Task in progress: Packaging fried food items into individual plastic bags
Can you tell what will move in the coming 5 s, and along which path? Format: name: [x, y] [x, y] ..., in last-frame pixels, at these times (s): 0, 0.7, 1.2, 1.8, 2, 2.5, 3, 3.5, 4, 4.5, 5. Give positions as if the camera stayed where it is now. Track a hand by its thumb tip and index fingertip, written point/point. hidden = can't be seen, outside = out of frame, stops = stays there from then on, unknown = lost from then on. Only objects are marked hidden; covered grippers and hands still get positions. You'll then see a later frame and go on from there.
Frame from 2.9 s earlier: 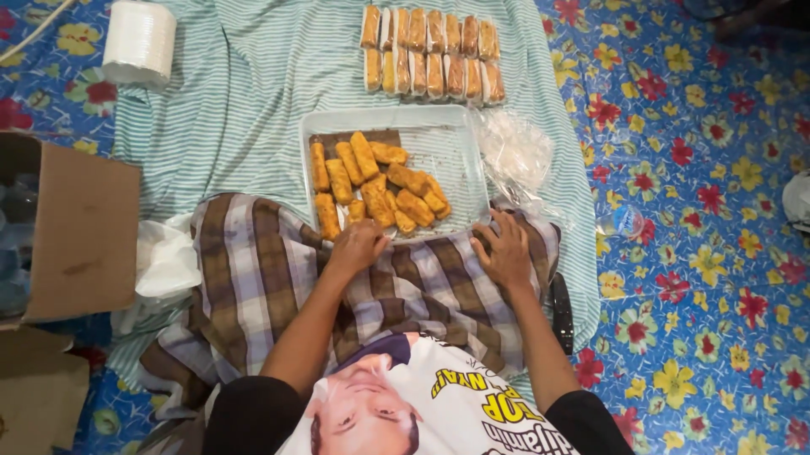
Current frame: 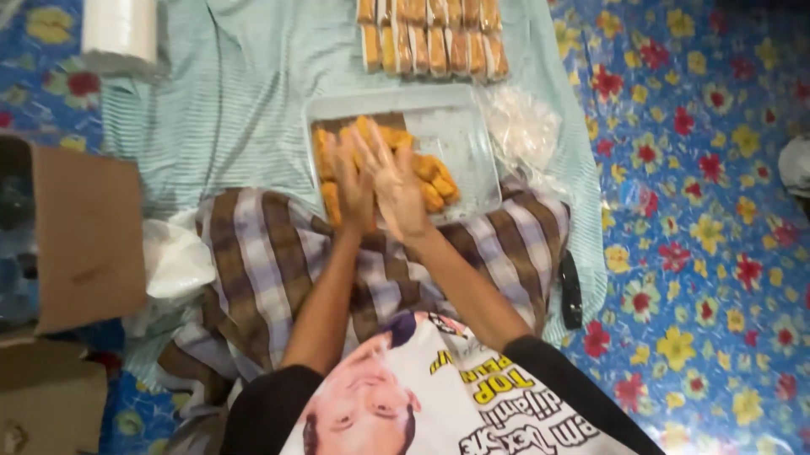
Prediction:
left hand: [368, 169]/[353, 144] [383, 173]/[388, 180] [341, 198]/[349, 161] [381, 178]/[382, 196] [406, 189]/[396, 168] [402, 177]/[394, 166] [451, 208]/[454, 204] [429, 195]/[431, 192] [400, 177]/[395, 181] [370, 166]/[367, 161] [282, 187]/[287, 191]
right hand: [398, 155]/[373, 130] [418, 157]/[420, 154] [355, 216]/[361, 176] [421, 200]/[434, 167] [435, 213]/[445, 184] [482, 223]/[439, 209] [529, 234]/[549, 211] [544, 261]/[564, 243] [497, 377]/[504, 362] [523, 353]/[523, 360] [510, 249]/[526, 225]

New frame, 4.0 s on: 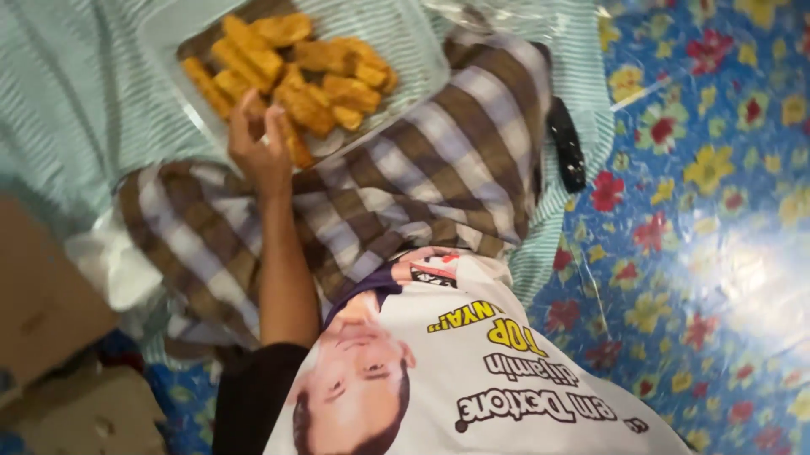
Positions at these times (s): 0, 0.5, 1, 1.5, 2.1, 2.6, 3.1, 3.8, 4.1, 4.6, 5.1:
white oval paper liner: hidden hidden hidden [115, 283] [65, 298] [144, 124] [267, 89] [245, 105] [242, 108] stops
left hand: [273, 106]/[270, 113] [228, 107]/[221, 101] [123, 185]/[135, 186] [162, 295]/[128, 288] [93, 303]/[88, 301] [165, 158]/[150, 144] [268, 125]/[241, 111] [240, 123]/[232, 123] [249, 127]/[228, 116] [251, 122]/[233, 116] [240, 121]/[235, 115]
right hand: [485, 266]/[493, 245] [476, 266]/[490, 260] [444, 145]/[456, 108] [433, 122]/[455, 89] [435, 122]/[457, 90] [436, 122]/[455, 90] [442, 124]/[460, 95] [436, 125]/[457, 93] [437, 127]/[456, 96] [435, 127]/[455, 96] [408, 148]/[420, 113]

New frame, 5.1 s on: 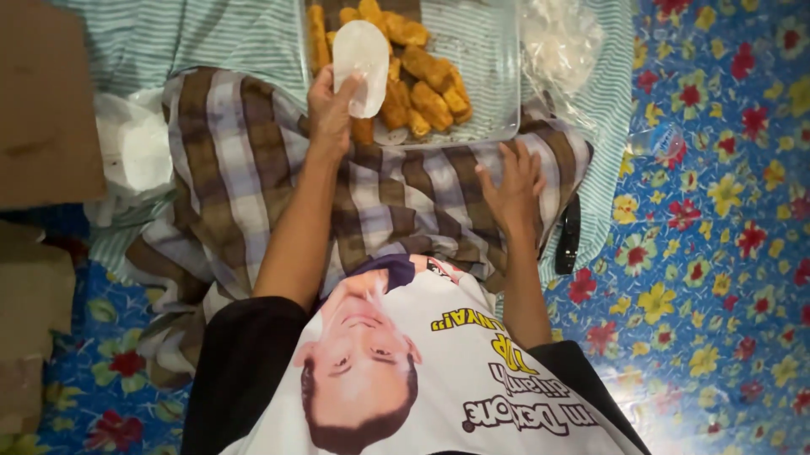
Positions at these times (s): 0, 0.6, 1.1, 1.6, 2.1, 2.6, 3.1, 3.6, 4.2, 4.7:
white oval paper liner: [361, 67] [365, 68] [329, 51] [303, 42] [326, 45] [344, 53] [374, 64] [381, 71] [400, 88] [415, 108]
breaded fried roll: [428, 68] [428, 68] [428, 68] [420, 71] [417, 68] [419, 45] [381, 70] [389, 76] [400, 89] [412, 111]
left hand: [356, 74]/[351, 68] [357, 77]/[352, 74] [328, 69]/[325, 55] [301, 61]/[302, 53] [321, 66]/[323, 57] [340, 75]/[338, 61] [372, 90]/[369, 64] [384, 86]/[376, 65] [396, 100]/[388, 75] [411, 118]/[406, 89]
right hand: [478, 168]/[499, 146] [428, 78]/[429, 56] [434, 67]/[435, 46] [421, 78]/[428, 58] [418, 81]/[427, 57] [418, 60]/[429, 45] [378, 65]/[382, 57] [377, 71]/[396, 55] [423, 74]/[404, 75] [439, 85]/[397, 91]

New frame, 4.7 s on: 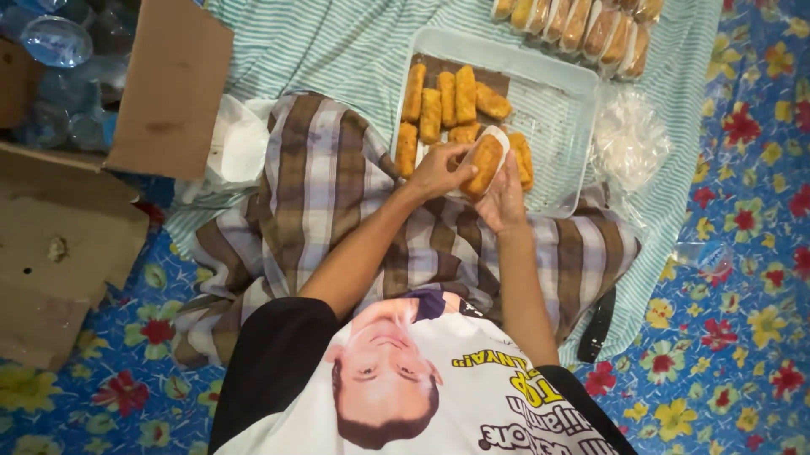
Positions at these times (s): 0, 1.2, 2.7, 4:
white oval paper liner: [486, 162] [486, 153] [466, 110] [469, 104]
breaded fried roll: [482, 164] [481, 155] [461, 114] [464, 106]
left hand: [479, 170]/[481, 144] [479, 173]/[473, 145] [460, 137]/[450, 113] [479, 127]/[475, 117]
right hand: [514, 148]/[474, 144] [532, 166]/[489, 144] [534, 194]/[492, 177] [504, 202]/[498, 206]

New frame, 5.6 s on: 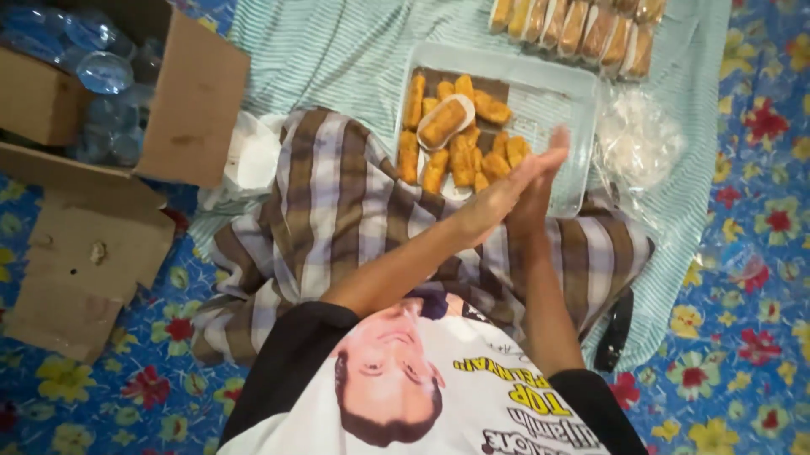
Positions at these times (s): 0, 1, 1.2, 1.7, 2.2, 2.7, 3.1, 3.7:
small clear plastic bag: hidden hidden hidden hidden hidden hidden [649, 220] [693, 180]
left hand: [540, 195]/[542, 144] [509, 150]/[490, 127] [552, 219]/[567, 173] [397, 88]/[373, 57] [421, 139]/[413, 142] [444, 168]/[448, 163] [440, 165]/[446, 161] [443, 162]/[447, 155]
right hand: [542, 173]/[559, 141] [632, 213]/[559, 153] [610, 185]/[564, 163] [659, 243]/[621, 193] [540, 226]/[544, 206] [582, 213]/[593, 202] [595, 193]/[617, 176] [683, 195]/[678, 201]

